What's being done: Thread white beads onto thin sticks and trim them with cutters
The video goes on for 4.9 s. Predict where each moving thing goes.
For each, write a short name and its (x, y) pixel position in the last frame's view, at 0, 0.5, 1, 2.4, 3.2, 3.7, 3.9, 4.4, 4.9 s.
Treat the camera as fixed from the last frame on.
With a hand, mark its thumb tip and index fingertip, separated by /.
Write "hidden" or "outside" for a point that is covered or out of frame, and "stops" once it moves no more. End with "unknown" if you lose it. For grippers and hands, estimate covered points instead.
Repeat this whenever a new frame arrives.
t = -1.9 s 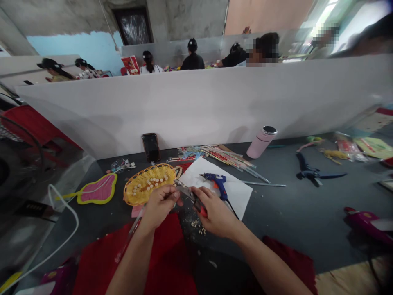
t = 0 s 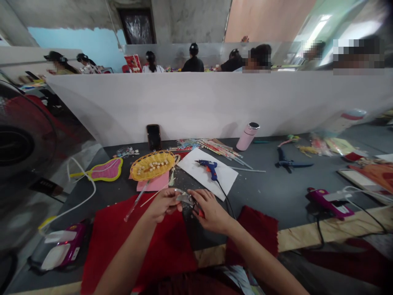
red-handled cutters: (193, 203) (191, 203) (193, 200) (191, 202) (203, 194) (194, 196) (194, 197) (194, 198) (197, 196)
left hand: (184, 199)/(179, 200) (181, 194)/(182, 198) (181, 193)/(182, 196) (183, 190)/(180, 191) (177, 184)/(176, 187) (179, 187)/(176, 189) (178, 187)/(177, 190) (180, 190)/(177, 192) (180, 186)/(177, 190)
right hand: (197, 212)/(188, 191) (194, 212)/(188, 194) (196, 210)/(192, 188) (196, 209)/(189, 205) (199, 208)/(195, 201) (199, 205)/(195, 199) (198, 205)/(195, 199) (199, 205)/(196, 200) (198, 205)/(197, 202)

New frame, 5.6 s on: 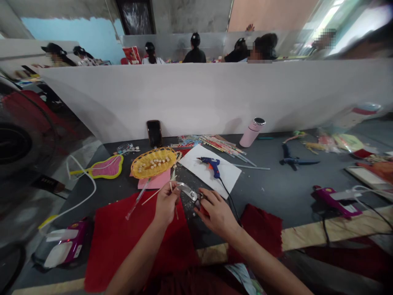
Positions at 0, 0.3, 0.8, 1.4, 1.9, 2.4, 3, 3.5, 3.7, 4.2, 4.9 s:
red-handled cutters: (196, 198) (197, 199) (199, 199) (204, 195) (209, 185) (210, 189) (210, 189) (209, 185) (206, 180) (204, 176) (204, 176)
blue glue gun: (213, 164) (213, 164) (213, 164) (213, 164) (213, 164) (214, 163) (221, 163) stops
right hand: (199, 208)/(199, 206) (200, 208)/(196, 191) (202, 206)/(199, 191) (206, 203)/(204, 188) (207, 195)/(209, 184) (215, 172)/(219, 163) (226, 172)/(224, 167) (210, 192)/(210, 179) (206, 187)/(205, 177) (190, 189)/(186, 190) (202, 183)/(202, 187)

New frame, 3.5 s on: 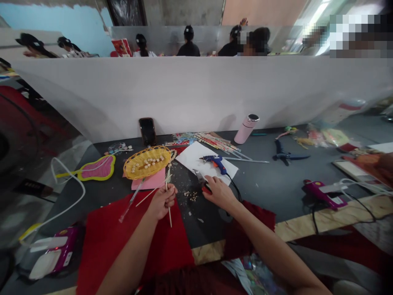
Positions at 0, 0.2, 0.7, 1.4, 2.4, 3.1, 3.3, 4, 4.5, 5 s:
red-handled cutters: (204, 184) (201, 179) stops
thin wooden stick: (169, 206) (169, 206) (169, 201) (172, 201) (170, 198) (176, 197) (177, 197) (160, 203) (161, 203) (163, 201)
left hand: (175, 189)/(173, 189) (176, 190)/(174, 190) (181, 189)/(179, 190) (175, 184)/(174, 186) (174, 178)/(173, 181) (185, 185)/(183, 187) (183, 182)/(185, 184) (168, 185)/(168, 180) (168, 188)/(169, 182) (170, 186)/(172, 183)
right hand: (205, 190)/(205, 177) (201, 185)/(200, 176) (185, 189)/(181, 190) (197, 182)/(197, 185) (191, 185)/(186, 184) (187, 188)/(183, 187) (190, 184)/(187, 185) (191, 181)/(185, 181) (203, 177)/(205, 176) (202, 189)/(204, 183)

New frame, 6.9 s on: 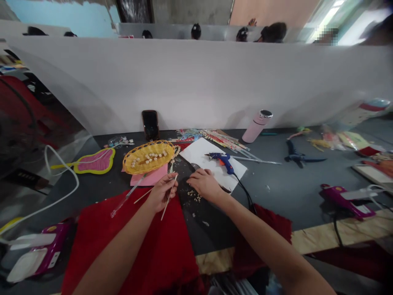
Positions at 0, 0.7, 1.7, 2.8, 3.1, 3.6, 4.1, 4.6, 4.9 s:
thin wooden stick: (169, 197) (176, 185) hidden hidden hidden hidden hidden hidden hidden
small white bead: hidden (193, 164) (189, 164) (188, 170) stops
left hand: (177, 182)/(177, 176) (188, 168)/(188, 164) (188, 166)/(188, 168) (188, 171)/(188, 173) (187, 173)/(188, 175) (185, 173)/(186, 174) (186, 171)/(187, 173) (189, 173)/(190, 174) (188, 172)/(190, 173)
right hand: (191, 183)/(188, 184) (196, 164)/(194, 168) (192, 163)/(190, 165) (195, 169)/(191, 169) (194, 171)/(191, 174) (196, 172)/(192, 175) (194, 169)/(192, 168) (194, 170)/(187, 168) (194, 169)/(188, 167)

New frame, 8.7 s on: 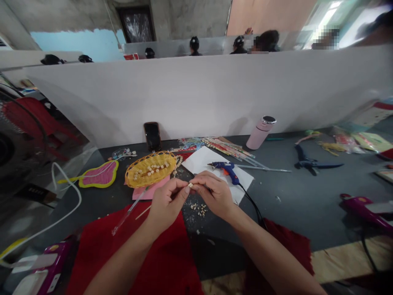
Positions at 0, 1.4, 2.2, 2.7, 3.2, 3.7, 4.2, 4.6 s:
red-handled cutters: hidden (197, 178) (207, 189) (218, 164) (196, 172) (189, 179) (187, 181) (187, 182)
small white bead: (190, 185) (172, 175) (178, 179) (175, 175) (163, 165) (163, 170) (162, 169) hidden
left hand: (189, 188)/(192, 190) (170, 182)/(172, 178) (174, 186)/(177, 182) (174, 181)/(175, 180) (162, 169)/(163, 167) (164, 170)/(166, 168) (166, 172)/(167, 170) (167, 173)/(170, 173)
right hand: (195, 184)/(189, 184) (196, 188)/(197, 191) (215, 204)/(215, 199) (215, 181)/(210, 176) (206, 188)/(191, 178) (204, 192)/(189, 184) stops

